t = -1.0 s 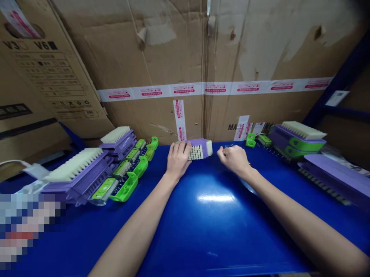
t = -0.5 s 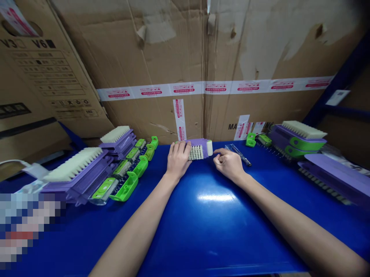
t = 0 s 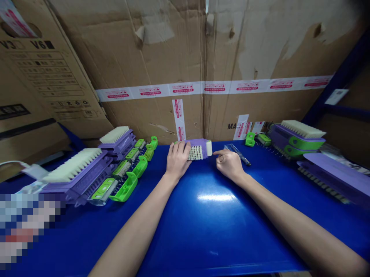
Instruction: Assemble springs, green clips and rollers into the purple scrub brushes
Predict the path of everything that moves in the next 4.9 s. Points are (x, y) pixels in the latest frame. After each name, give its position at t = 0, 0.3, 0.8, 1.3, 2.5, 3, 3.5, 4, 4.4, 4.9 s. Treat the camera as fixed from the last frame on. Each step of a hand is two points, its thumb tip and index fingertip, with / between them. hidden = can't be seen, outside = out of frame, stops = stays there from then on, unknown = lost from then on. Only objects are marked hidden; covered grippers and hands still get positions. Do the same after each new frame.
clear plastic cover: (228, 148) (228, 148) (228, 148) (228, 148) (226, 151) (218, 154) stops
right hand: (220, 159)/(213, 161) (221, 161)/(218, 167) (217, 158)/(219, 166) (216, 156)/(219, 166) (227, 156)/(227, 149) (218, 159)/(217, 142) (217, 153)/(221, 138) (216, 151)/(219, 138) (214, 151)/(217, 137) (211, 153)/(214, 139)

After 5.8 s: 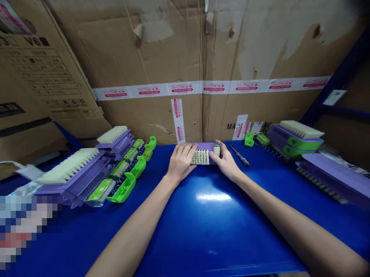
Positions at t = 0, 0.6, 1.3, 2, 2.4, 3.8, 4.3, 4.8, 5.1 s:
purple scrub brush with green end: (199, 154) (200, 153) (198, 152) (198, 154) (198, 154) (212, 143) (221, 147) (219, 151) (219, 151)
clear plastic cover: (216, 153) (217, 151) (216, 151) (215, 153) (215, 153) (221, 126) (211, 133) (206, 144) (205, 144)
left hand: (195, 161)/(198, 145) (195, 162)/(197, 143) (196, 161)/(185, 139) stops
right hand: (209, 151)/(213, 140) (211, 149)/(215, 140) (210, 151)/(219, 139) (211, 151)/(216, 141) (211, 151)/(216, 141) (208, 150)/(235, 134) (221, 150)/(234, 128) (216, 154)/(224, 137) (216, 154)/(223, 138)

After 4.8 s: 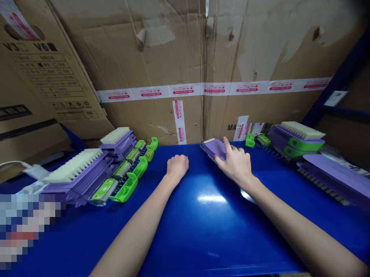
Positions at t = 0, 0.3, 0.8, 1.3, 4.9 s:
purple scrub brush with green end: (220, 152) (220, 151) (338, 181) stops
purple scrub brush body: (336, 179) (336, 179) (336, 179) (331, 177) (193, 166)
left hand: (186, 158)/(184, 162) (187, 157)/(184, 162) (188, 157)/(184, 162) (188, 158)/(184, 162) (178, 142)/(180, 147)
right hand: (217, 155)/(225, 138) (217, 155)/(224, 139) (228, 145)/(237, 132) (298, 159)/(312, 160) unknown

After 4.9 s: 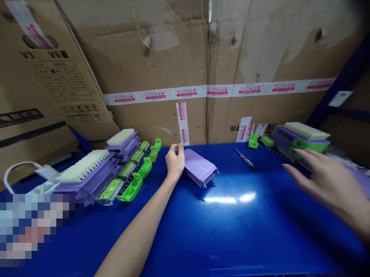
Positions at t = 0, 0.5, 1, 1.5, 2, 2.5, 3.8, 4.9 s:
purple scrub brush body: (198, 167) (202, 150) (205, 148) (205, 148) (205, 148) (206, 148) (207, 151) (203, 151)
left hand: (182, 144)/(184, 148) (190, 151)/(188, 147) (203, 162)/(203, 149) (203, 158)/(202, 149) (193, 158)/(197, 149) (199, 158)/(201, 151) (203, 162)/(206, 153) (197, 158)/(199, 151)

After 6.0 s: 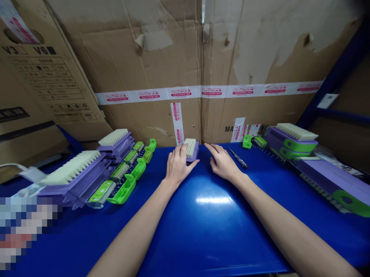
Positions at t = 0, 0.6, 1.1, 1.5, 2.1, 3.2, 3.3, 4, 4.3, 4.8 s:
green plastic clip: (247, 142) (247, 142) (247, 142) (247, 142) (246, 143) (243, 141) (242, 137) (220, 151) (220, 151) (225, 154)
left hand: (197, 160)/(189, 145) (191, 158)/(187, 144) (187, 160)/(190, 148) (190, 158)/(190, 149) stops
right hand: (213, 158)/(205, 144) (212, 157)/(208, 143) (212, 157)/(209, 143) (217, 154)/(213, 141) (246, 146)/(245, 136) (244, 146)/(241, 137) (240, 143)/(238, 134) (220, 155)/(216, 147) (216, 155)/(221, 142) (223, 144)/(230, 138)

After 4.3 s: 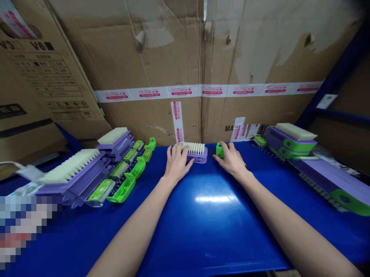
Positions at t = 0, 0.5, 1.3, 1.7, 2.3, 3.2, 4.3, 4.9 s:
green plastic clip: (220, 150) (225, 153) (224, 164) (223, 163) (223, 165) (225, 168) (214, 156) (211, 161)
left hand: (192, 158)/(188, 147) (192, 159)/(188, 147) (192, 159)/(189, 147) (192, 159)/(189, 147) (192, 159)/(189, 147) (191, 158)/(187, 146) (193, 160)/(191, 147) (197, 164)/(196, 154)
right hand: (216, 154)/(220, 142) (223, 143)/(229, 137) (220, 148)/(225, 140) (221, 157)/(222, 145) (223, 159)/(222, 147) (222, 179)/(221, 151) (207, 162)/(212, 140) (205, 168)/(208, 143)

